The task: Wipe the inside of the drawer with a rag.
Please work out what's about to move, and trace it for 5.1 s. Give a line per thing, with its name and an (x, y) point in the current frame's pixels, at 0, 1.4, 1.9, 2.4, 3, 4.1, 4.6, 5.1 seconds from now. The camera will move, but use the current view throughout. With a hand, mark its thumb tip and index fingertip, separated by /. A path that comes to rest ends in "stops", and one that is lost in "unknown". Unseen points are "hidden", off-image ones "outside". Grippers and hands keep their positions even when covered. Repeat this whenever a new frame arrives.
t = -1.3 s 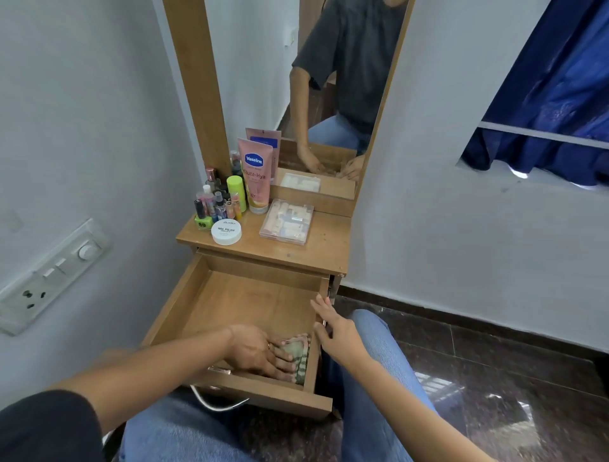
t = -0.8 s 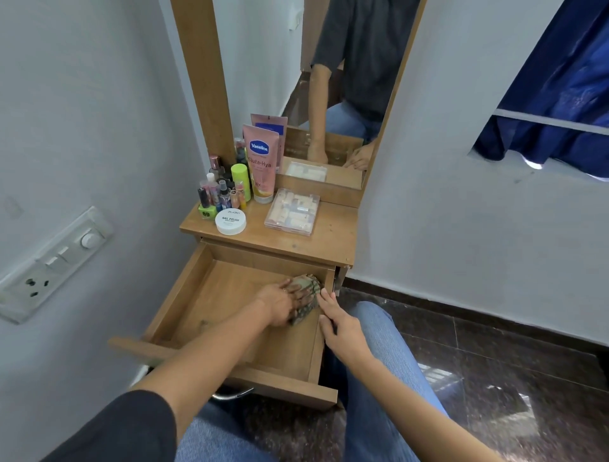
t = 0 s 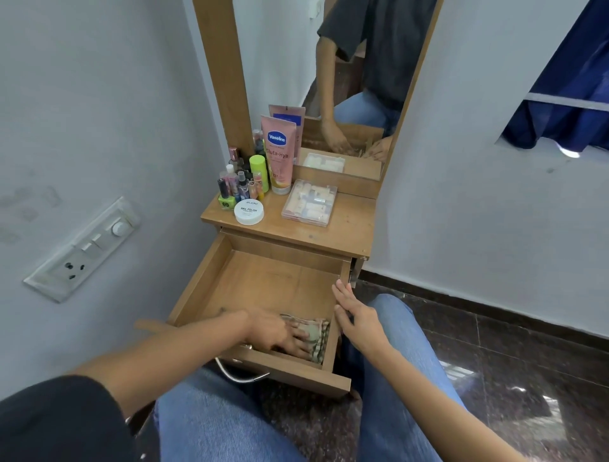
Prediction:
green checked rag: (310, 338) (323, 285) (309, 338) (240, 318) (310, 340) (309, 335) (313, 303) (319, 286)
left hand: (284, 346)/(313, 352) (310, 297)/(330, 282) (283, 342)/(314, 355) (210, 321)/(238, 336) (291, 341)/(311, 359) (293, 340)/(314, 356) (304, 313)/(327, 305) (306, 301)/(329, 277)

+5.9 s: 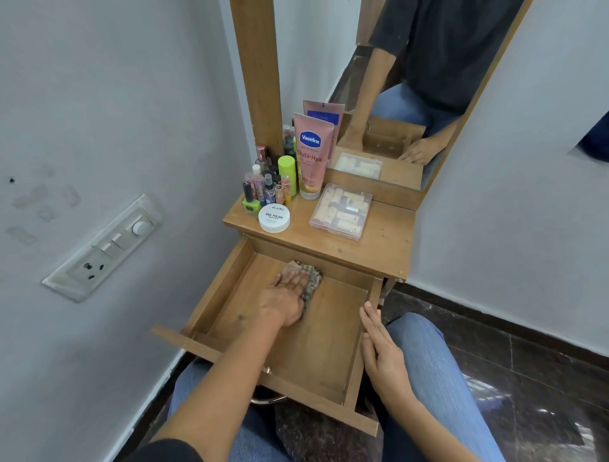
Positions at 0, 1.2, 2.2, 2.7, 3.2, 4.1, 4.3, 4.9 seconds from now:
green checked rag: (303, 281) (256, 276) (261, 270) (241, 306) (237, 311) (299, 339) (330, 350) (291, 339)
left hand: (301, 292)/(306, 268) (193, 290)/(197, 270) (197, 295)/(211, 278) (197, 296)/(211, 277) (196, 294)/(211, 276) (197, 295)/(213, 280) (195, 296)/(211, 280) (192, 299)/(206, 278)
right hand: (365, 337)/(359, 308) (255, 289)/(251, 266) (248, 291)/(244, 271) (234, 321)/(219, 315) (233, 338)/(217, 329) (317, 355)/(280, 363) (349, 364)/(321, 384) (307, 353)/(269, 359)

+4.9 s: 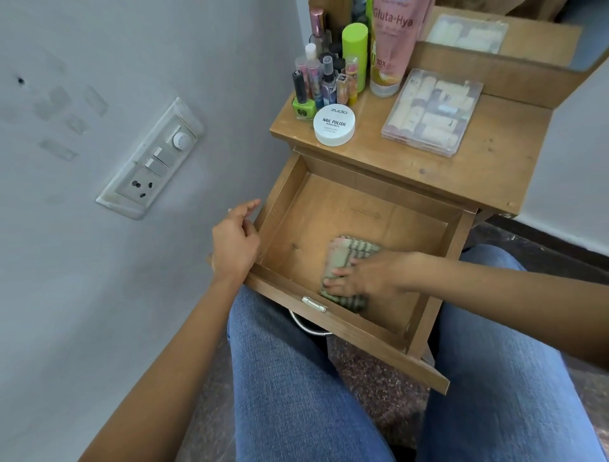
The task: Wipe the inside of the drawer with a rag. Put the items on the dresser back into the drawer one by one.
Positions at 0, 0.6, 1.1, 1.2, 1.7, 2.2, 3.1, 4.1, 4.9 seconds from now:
green checked rag: (348, 271) (295, 230) (355, 214) (379, 231) (378, 288) (379, 295) (523, 133) (535, 129) (535, 129)
clear plastic case: (432, 111) (432, 111) (432, 111) (432, 111) (432, 111) (432, 111) (432, 111) (414, 160) (395, 236)
left hand: (242, 223)/(254, 201) (246, 224)/(262, 202) (243, 225)/(260, 202) (243, 225)/(259, 201) (255, 226)/(271, 200) (315, 234)/(324, 213) (383, 178)/(376, 155) (377, 177)/(368, 177) (355, 247)/(357, 242)
right hand: (366, 287)/(324, 288) (299, 247)/(271, 242) (355, 229)/(333, 203) (387, 246)/(359, 218) (392, 293)/(357, 282) (392, 277)/(373, 257) (528, 127)/(525, 131) (409, 218)/(417, 197) (400, 273)/(394, 251)

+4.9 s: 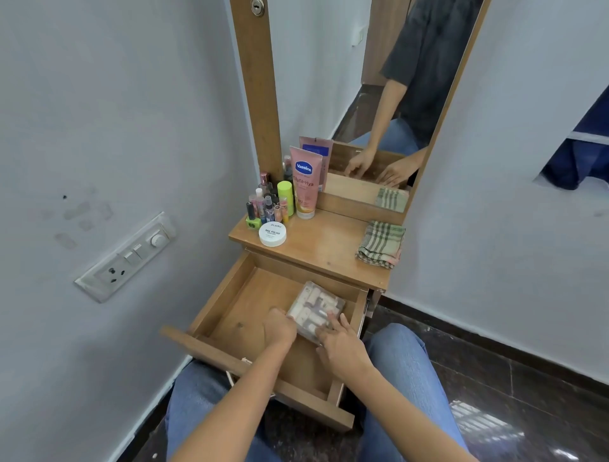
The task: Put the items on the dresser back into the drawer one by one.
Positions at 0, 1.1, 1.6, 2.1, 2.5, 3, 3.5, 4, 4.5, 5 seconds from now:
pink Vaseline tube: (305, 181) (305, 181) (305, 180) (314, 191) (317, 195) (306, 221) (284, 337) (289, 358) (282, 358) (282, 358)
green nail polish with black cap: (252, 218) (252, 218) (252, 218) (250, 215) (251, 217) (230, 254) (228, 279) (241, 283) (256, 281) (260, 269)
left hand: (288, 320)/(289, 318) (279, 280)/(277, 270) (254, 216)/(239, 208) (257, 219)/(246, 213) (257, 219)/(250, 218) (234, 250)/(225, 255) (231, 277)/(222, 279) (245, 282)/(237, 278) (257, 286)/(255, 279) (233, 273)/(233, 268)
right hand: (320, 339)/(317, 323) (322, 275)/(324, 254) (299, 180)/(316, 169) (309, 190)/(318, 180) (313, 197)/(323, 184) (306, 220)/(313, 202) (283, 336)/(284, 320) (286, 352)/(284, 343) (262, 292)/(262, 284) (265, 276)/(266, 274)

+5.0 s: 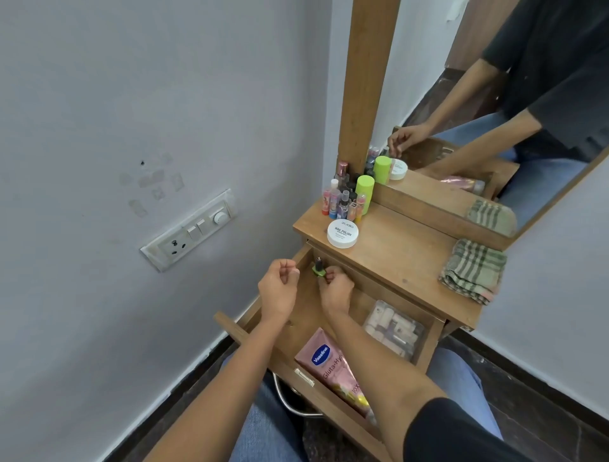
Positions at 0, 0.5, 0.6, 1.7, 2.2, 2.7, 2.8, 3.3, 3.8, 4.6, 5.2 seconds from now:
red lip gloss with pink cap: (325, 203) (325, 203) (325, 203) (325, 201) (307, 237) (268, 325) (265, 327) (259, 328) (253, 327) (262, 336) (262, 336)
yellow lip gloss with pink cap: (360, 209) (360, 209) (360, 209) (366, 206) (378, 245) (294, 332) (288, 337) (277, 337) (265, 331) (269, 336) (269, 336)
left hand: (294, 269)/(294, 264) (290, 267)/(291, 262) (292, 265)/(294, 261) (320, 199)/(320, 189) (299, 228)/(299, 224) (270, 308)/(276, 307) (269, 309)/(276, 306) (260, 315)/(271, 309) (256, 310)/(262, 313) (305, 234)/(310, 221) (329, 209)/(334, 188)
right hand: (323, 276)/(324, 274) (319, 273)/(322, 268) (321, 276)/(323, 270) (369, 206)/(365, 197) (369, 240)/(367, 233) (298, 329)/(290, 324) (293, 333)/(282, 327) (291, 341)/(277, 331) (280, 331)/(271, 328) (367, 235)/(353, 226) (351, 211)/(352, 205)

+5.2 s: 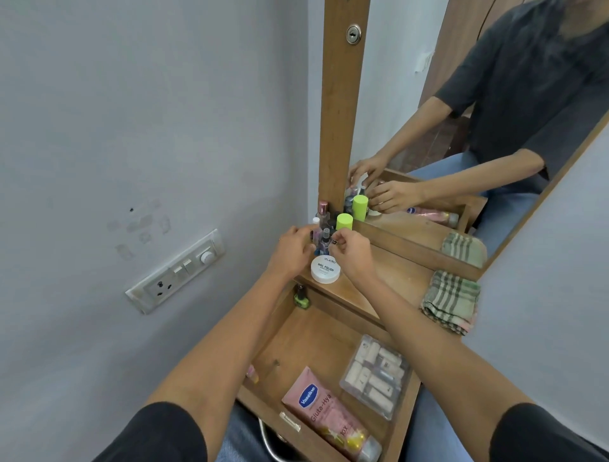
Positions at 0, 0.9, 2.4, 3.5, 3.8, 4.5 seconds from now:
blue lip gloss with pink cap: (315, 240) (288, 309) (248, 364) (257, 374) stops
small brown cosmetic bottle with rose cap: (333, 245) (337, 319) (271, 382) (264, 386) stops
small lavender bottle with dark neck: (324, 244) (324, 244) (324, 244) (324, 244) (324, 238) (354, 254)
left hand: (311, 246)/(316, 226) (281, 300)/(284, 291) (238, 357)/(261, 351) (292, 265)/(294, 253) (295, 256)/(297, 242) (319, 220)/(307, 212)
right hand: (333, 248)/(333, 241) (342, 313)/(339, 305) (280, 390)/(266, 383) (338, 250)/(329, 229) (325, 243)/(324, 233) (354, 251)/(353, 245)

